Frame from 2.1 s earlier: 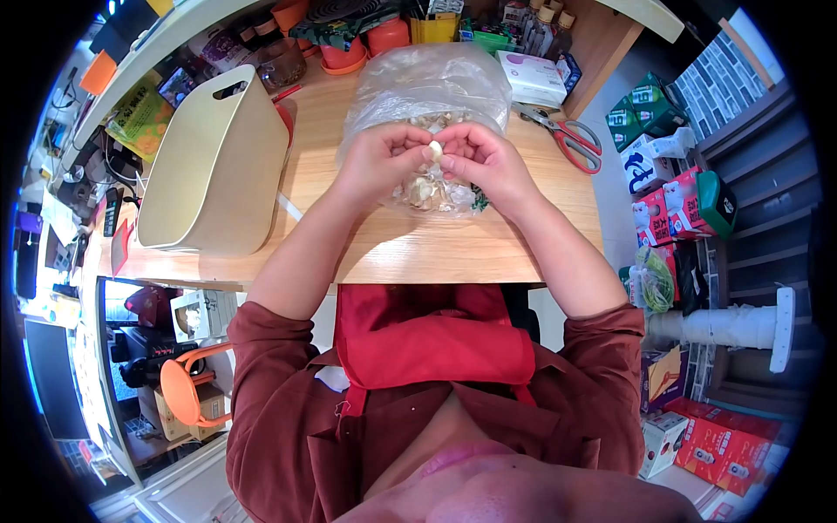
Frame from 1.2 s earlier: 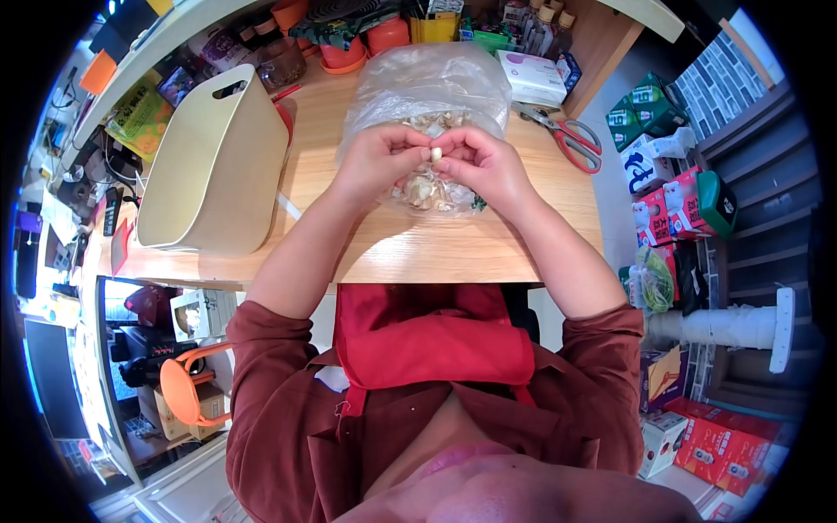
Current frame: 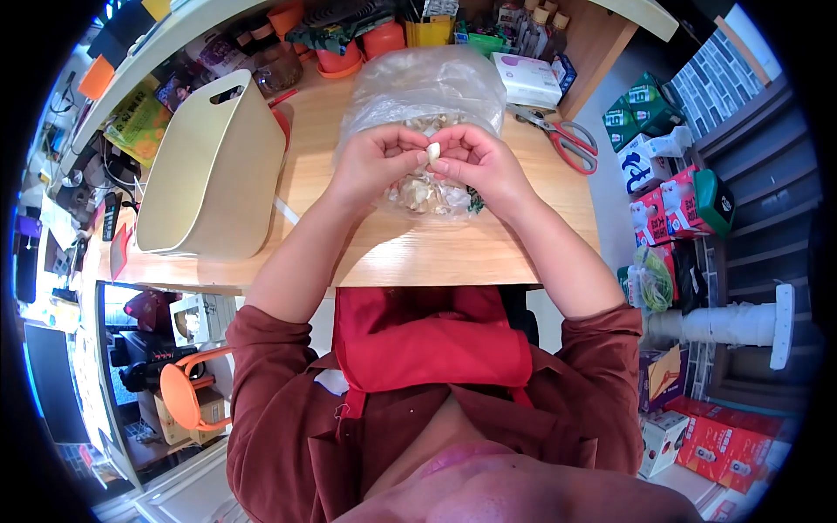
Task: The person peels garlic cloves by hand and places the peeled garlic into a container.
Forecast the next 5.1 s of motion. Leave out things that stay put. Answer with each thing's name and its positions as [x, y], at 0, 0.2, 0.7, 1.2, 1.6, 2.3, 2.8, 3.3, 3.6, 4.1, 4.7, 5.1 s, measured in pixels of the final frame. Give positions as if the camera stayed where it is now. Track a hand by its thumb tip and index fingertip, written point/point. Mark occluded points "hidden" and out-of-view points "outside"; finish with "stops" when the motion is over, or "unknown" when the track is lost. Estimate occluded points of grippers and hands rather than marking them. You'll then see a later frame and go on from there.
plump pale garlic clove: [433, 153] [438, 148] [438, 151] [438, 150] [232, 164] hidden hidden hidden hidden hidden hidden hidden
small garlic clove: hidden hidden hidden hidden hidden [421, 133] [434, 149] [439, 152] [439, 152] [432, 164] [432, 161] [444, 139]
left hand: [425, 155]/[428, 146] [426, 153]/[427, 142] [426, 158]/[424, 146] [407, 154]/[420, 130] [432, 156]/[442, 135] [414, 141]/[423, 117] [428, 156]/[427, 126] [427, 151]/[421, 135] [430, 156]/[429, 155] [427, 169]/[428, 164] [423, 162]/[423, 161] [413, 152]/[413, 152]
right hand: [440, 161]/[433, 142] [445, 152]/[436, 137] [450, 150]/[436, 139] [442, 153]/[433, 138] [241, 170]/[228, 150] [435, 132]/[425, 117] [436, 164]/[430, 143] [440, 165]/[436, 143] [444, 159]/[439, 143] [445, 170]/[438, 159] [439, 167]/[441, 151] [454, 139]/[446, 128]

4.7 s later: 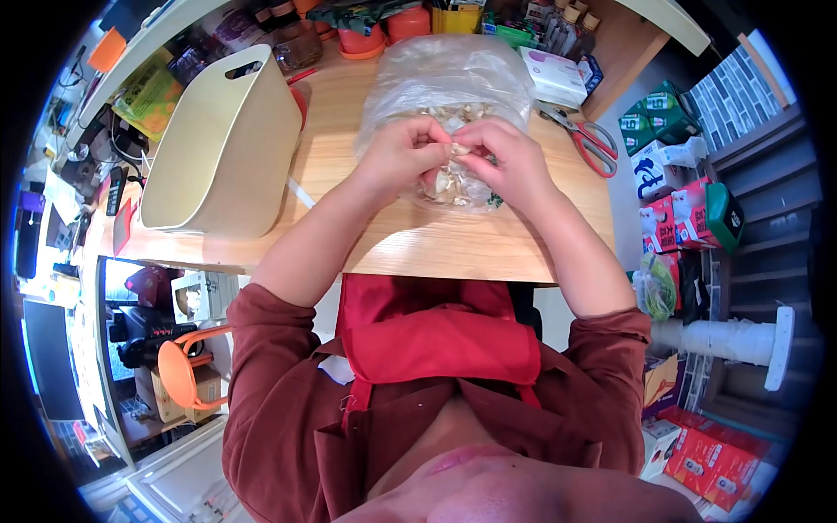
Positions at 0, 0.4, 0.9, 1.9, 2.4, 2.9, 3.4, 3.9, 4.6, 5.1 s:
small garlic clove: [456, 150] [473, 129] [458, 139] [455, 150] [454, 156] [450, 151] [449, 151] [449, 153] [462, 137] [462, 139]
left hand: [447, 151]/[447, 150] [437, 140]/[437, 140] [450, 138]/[451, 135] [445, 145]/[443, 142] [445, 150]/[445, 151] [438, 150]/[440, 149] [449, 145]/[445, 140] [438, 134]/[436, 128] [443, 130]/[444, 118] [453, 143]/[450, 129]
right hand: [463, 158]/[467, 142] [483, 130]/[475, 118] [464, 144]/[463, 133] [458, 151]/[462, 147] [459, 156]/[462, 150] [458, 154]/[458, 146] [457, 148]/[458, 149] [454, 159]/[452, 147] [467, 142]/[464, 131] [460, 151]/[463, 132]

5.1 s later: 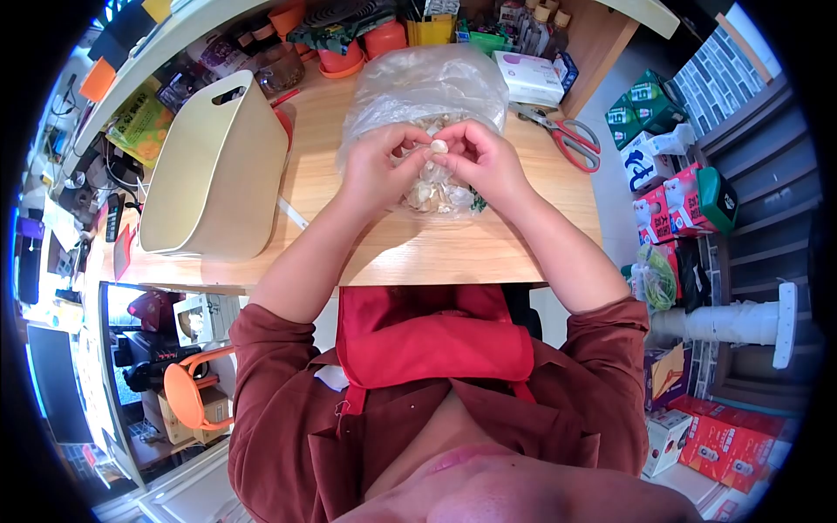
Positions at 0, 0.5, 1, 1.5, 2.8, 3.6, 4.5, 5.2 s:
left hand: [430, 152]/[426, 140] [432, 158]/[426, 149] [421, 157]/[424, 151] [423, 152]/[426, 145] [428, 156]/[424, 150] [427, 168]/[426, 157] [427, 156]/[430, 148] [423, 161]/[419, 155]

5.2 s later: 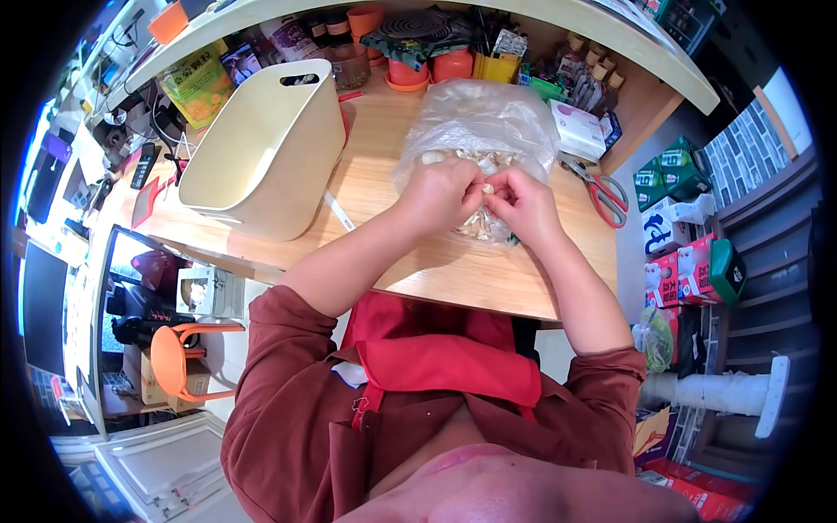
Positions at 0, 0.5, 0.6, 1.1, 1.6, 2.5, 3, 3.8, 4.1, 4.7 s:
small garlic clove: [488, 188] [492, 179] [491, 179] [488, 182] [485, 186] [481, 184] [488, 180] [487, 182] [505, 168] [489, 180]
left hand: [476, 188]/[474, 181] [466, 171]/[462, 165] [465, 168]/[465, 162] [482, 180]/[478, 177] [480, 188]/[481, 180] [477, 184]/[480, 178] [484, 182]/[485, 175] [473, 186]/[471, 185] [463, 178]/[462, 179] [486, 183]/[485, 173]
right hand: [484, 199]/[490, 187] [490, 190]/[488, 176] [491, 190]/[486, 175] [490, 190]/[487, 179] [488, 195]/[488, 182] [488, 193]/[489, 180] [493, 189]/[493, 178] [489, 192]/[492, 179] [507, 175]/[506, 167] [492, 190]/[493, 178]

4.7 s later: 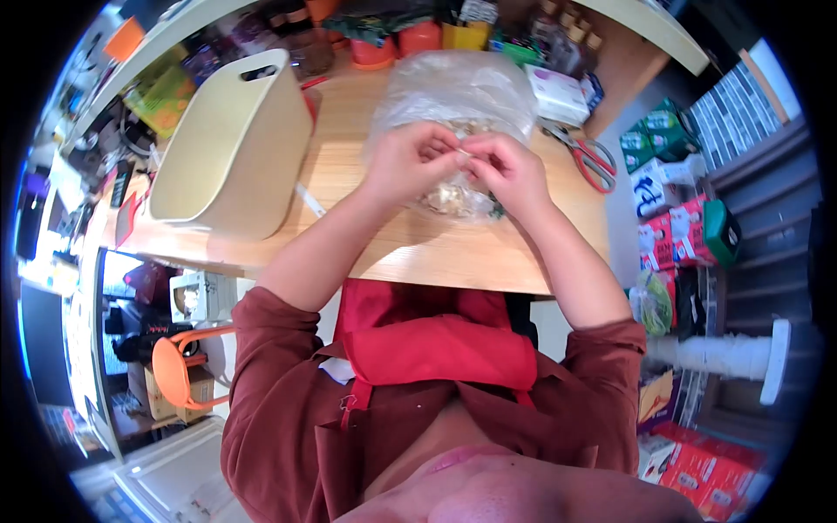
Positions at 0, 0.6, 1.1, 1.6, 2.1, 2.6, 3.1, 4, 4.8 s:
left hand: [460, 157]/[458, 146] [456, 159]/[457, 154] [451, 161]/[457, 152] [450, 161]/[451, 154] [446, 160]/[441, 157] [444, 157]/[437, 150] [436, 152]/[433, 151] [434, 147]/[447, 128] [457, 154]/[468, 178]
right hand: [468, 164]/[468, 150] [468, 166]/[468, 155] [471, 165]/[466, 155] [473, 162]/[470, 153] [467, 167]/[465, 154] [463, 169]/[453, 153] [471, 160]/[468, 145] [479, 149]/[478, 147] [467, 160]/[471, 163]

